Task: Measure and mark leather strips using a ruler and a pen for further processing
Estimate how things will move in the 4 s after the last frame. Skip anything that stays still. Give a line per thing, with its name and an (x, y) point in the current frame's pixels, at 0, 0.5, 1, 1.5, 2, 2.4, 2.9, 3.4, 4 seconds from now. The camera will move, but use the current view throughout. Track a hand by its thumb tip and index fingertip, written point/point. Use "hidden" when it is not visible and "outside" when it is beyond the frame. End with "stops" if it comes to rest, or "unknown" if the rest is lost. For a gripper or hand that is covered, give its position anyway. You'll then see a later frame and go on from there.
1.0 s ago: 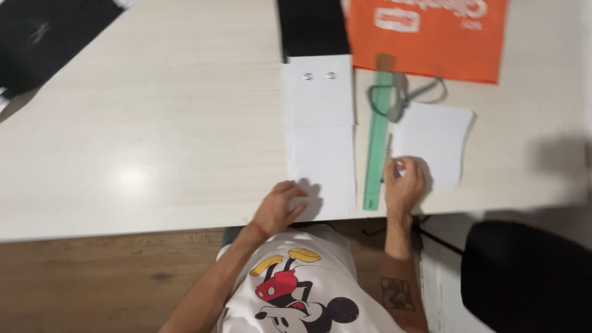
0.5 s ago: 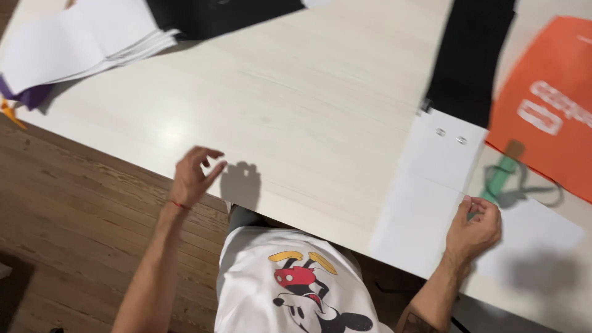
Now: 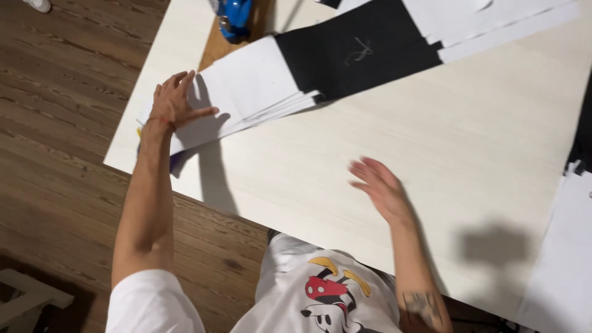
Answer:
stack of black and white strips: (356, 56) (371, 50) (409, 84) (478, 107) (471, 136) (514, 144) (519, 134) (448, 78) (448, 78)
purple pouch with yellow measuring tape: (176, 162) (176, 162) (176, 162) (176, 162) (176, 162) (176, 162) (176, 162) (178, 117) (257, 150)
left hand: (217, 112)/(194, 73) (223, 109)/(216, 81) (274, 169)/(279, 149) (395, 224)/(392, 204) (416, 275)/(406, 254) (434, 230)/(429, 201) (327, 212)/(331, 200) (177, 107)/(151, 76) (259, 158)/(261, 150)
right hand: (370, 170)/(368, 158) (333, 75)/(347, 83) (407, 117)/(431, 111) (503, 130)/(513, 121) (469, 192)/(498, 178) (507, 175)/(537, 166) (509, 180)/(537, 170) (264, 111)/(269, 95) (223, 160)/(256, 119)

